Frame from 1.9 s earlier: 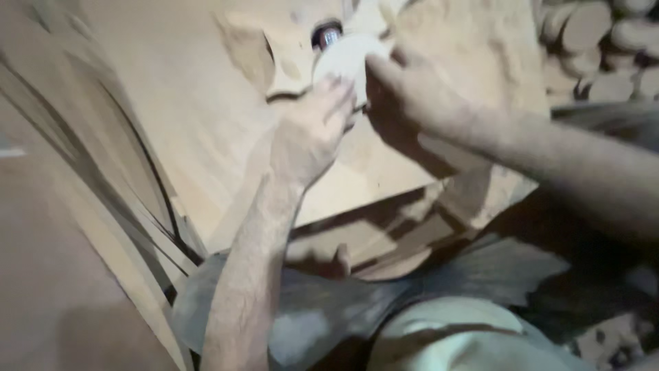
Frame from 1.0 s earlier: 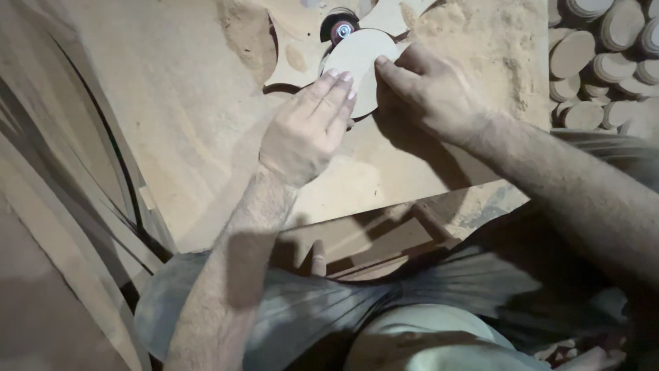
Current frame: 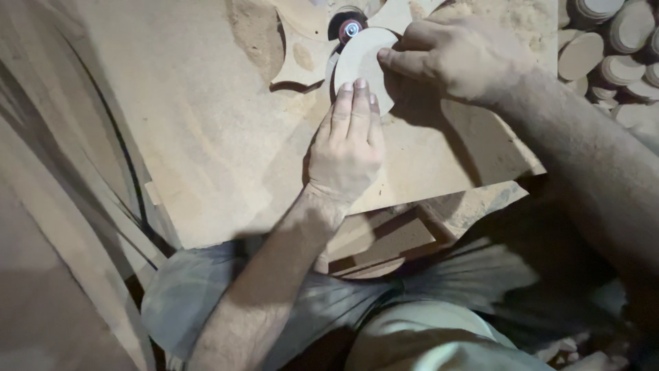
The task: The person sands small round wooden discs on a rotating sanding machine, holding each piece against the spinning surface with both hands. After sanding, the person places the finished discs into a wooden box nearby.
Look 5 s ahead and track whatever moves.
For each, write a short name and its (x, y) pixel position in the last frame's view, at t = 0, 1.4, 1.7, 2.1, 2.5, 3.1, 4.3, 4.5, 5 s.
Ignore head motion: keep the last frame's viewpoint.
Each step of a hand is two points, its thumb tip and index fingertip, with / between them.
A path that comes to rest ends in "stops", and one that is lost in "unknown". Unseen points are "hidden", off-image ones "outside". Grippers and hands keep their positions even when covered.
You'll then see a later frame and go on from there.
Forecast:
left hand: (368, 121)/(365, 97) (374, 119)/(380, 98) (380, 117)/(383, 95) (385, 114)/(384, 97) (369, 109)/(386, 82) (370, 109)/(386, 84) (381, 107)/(379, 80) (390, 108)/(375, 76) (390, 111)/(370, 70)
right hand: (414, 69)/(383, 56) (403, 82)/(404, 85) (401, 70)/(403, 69) (393, 59)/(404, 62) (393, 114)/(402, 83) (406, 112)/(401, 64) (416, 87)/(389, 68) (408, 80)/(385, 63) (405, 67)/(399, 52)

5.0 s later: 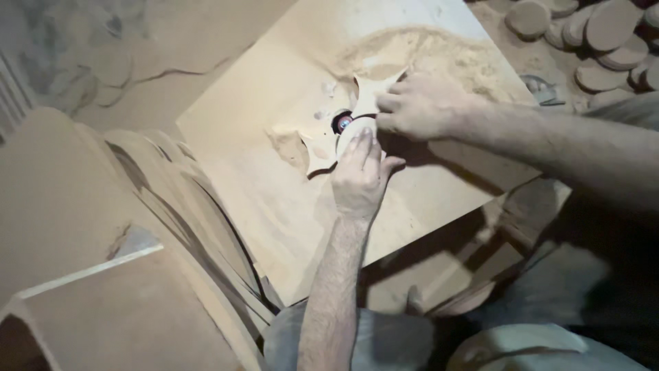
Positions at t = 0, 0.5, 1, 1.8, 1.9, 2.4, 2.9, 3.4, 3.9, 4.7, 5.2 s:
oval wooden disc: (360, 141) (363, 145) (362, 147) (364, 145) (364, 146) (368, 142) (373, 139) (376, 130) (365, 139) (361, 166) (375, 175)
left hand: (401, 160)/(373, 138) (361, 186)/(356, 166) (367, 184)/(360, 165) (359, 181)/(369, 161) (360, 181)/(369, 161) (376, 171)/(378, 158) (385, 164)/(387, 146) (390, 160)/(386, 142) (402, 164)/(390, 149) (342, 180)/(339, 161) (347, 189)/(350, 169)
right hand: (388, 130)/(381, 122) (385, 158)/(398, 165) (368, 149)/(390, 157) (387, 179)/(390, 152) (393, 174)/(385, 144) (397, 169)/(376, 132) (403, 136)/(379, 129) (420, 140)/(391, 122) (394, 123)/(376, 123) (395, 154)/(387, 149) (400, 151)/(393, 156)

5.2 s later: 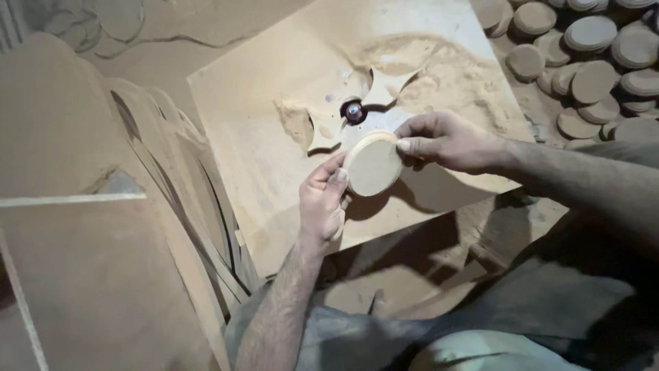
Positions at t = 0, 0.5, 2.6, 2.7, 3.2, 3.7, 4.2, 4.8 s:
oval wooden disc: hidden hidden (37, 370) outside (50, 370) (87, 310) (383, 188) (398, 173)
left hand: (343, 172)/(349, 155) (351, 180)/(353, 155) (62, 356)/(0, 369) (52, 364)/outside (19, 353)/outside (67, 335)/(24, 269) (376, 209)/(364, 177) (387, 186)/(370, 162)

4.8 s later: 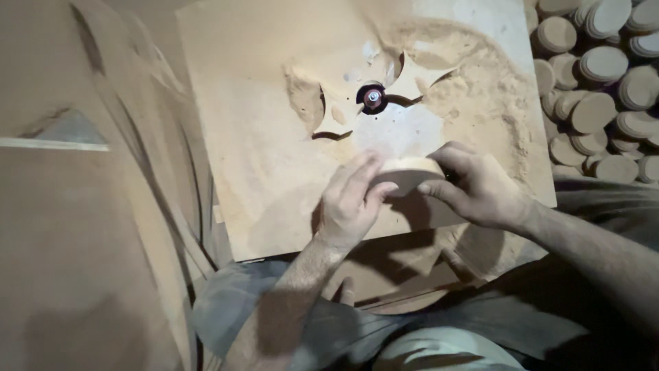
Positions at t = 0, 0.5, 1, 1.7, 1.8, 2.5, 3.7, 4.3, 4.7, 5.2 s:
oval wooden disc: (408, 176) (399, 156) (399, 133) (396, 132) (396, 131) (393, 128) (386, 122) (395, 120) (389, 122) (388, 123)
left hand: (393, 188)/(382, 160) (388, 185)/(389, 162) (385, 161)/(392, 146) (378, 161)/(388, 143) (379, 160)/(388, 142) (378, 157)/(387, 138) (389, 156)/(392, 136) (384, 149)/(392, 133) (398, 153)/(397, 137) (379, 152)/(388, 135)
right hand: (423, 189)/(424, 164) (416, 182)/(418, 141) (427, 176)/(416, 130) (421, 175)/(415, 129) (417, 175)/(415, 129) (435, 152)/(403, 120) (419, 134)/(394, 125) (428, 160)/(406, 130) (416, 141)/(402, 128) (411, 133)/(398, 126)

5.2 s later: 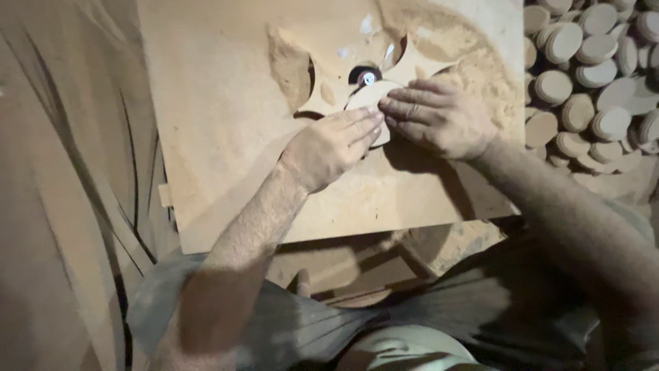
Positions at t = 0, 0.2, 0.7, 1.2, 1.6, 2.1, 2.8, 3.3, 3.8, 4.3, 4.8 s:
oval wooden disc: (378, 111) (376, 112) (376, 112) (363, 113) (362, 116) (357, 119) (371, 118) (384, 113) (387, 112) stops
left hand: (364, 142)/(376, 124) (370, 145)/(378, 128) (378, 152)/(381, 129) (354, 152)/(371, 133) (351, 149)/(366, 135) (362, 156)/(369, 137) (377, 154)/(386, 135) (382, 155)/(386, 128) (382, 150)/(389, 129) (385, 144)/(392, 128) (386, 143)/(395, 129)
right hand: (400, 126)/(388, 116) (401, 122)/(391, 116) (411, 117)/(398, 111) (370, 129)/(381, 146) (371, 130)/(378, 139) (369, 127)/(382, 138) (398, 125)/(396, 126) (394, 145)/(399, 118) (397, 152)/(396, 121) (408, 148)/(404, 114) (411, 140)/(403, 109)

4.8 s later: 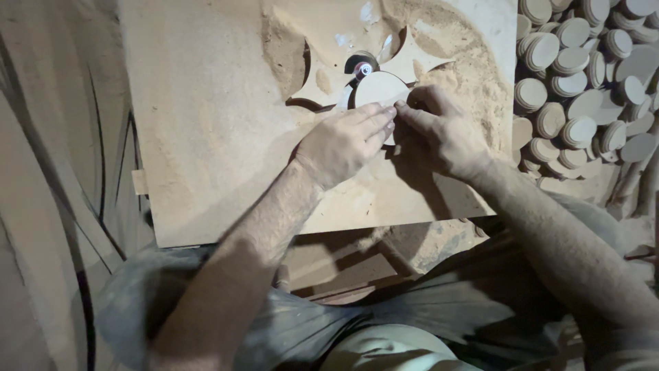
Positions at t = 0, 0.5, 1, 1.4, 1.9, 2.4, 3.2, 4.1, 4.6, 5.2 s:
oval wooden disc: (383, 105) (382, 104) (378, 104) (375, 106) (366, 105) (363, 102) (361, 101) stops
left hand: (378, 138)/(388, 124) (381, 137)/(388, 122) (379, 138)/(386, 123) (380, 137)/(386, 119) (380, 139)/(383, 116) (370, 140)/(381, 118) (345, 133)/(356, 117) (355, 137)/(354, 118) stops
right hand: (403, 136)/(396, 104) (405, 141)/(394, 110) (409, 133)/(392, 113) (406, 128)/(389, 109) (413, 117)/(386, 106) (402, 146)/(387, 126) (379, 140)/(381, 115) (384, 116)/(368, 86) (380, 129)/(378, 111) (378, 122)/(372, 105)

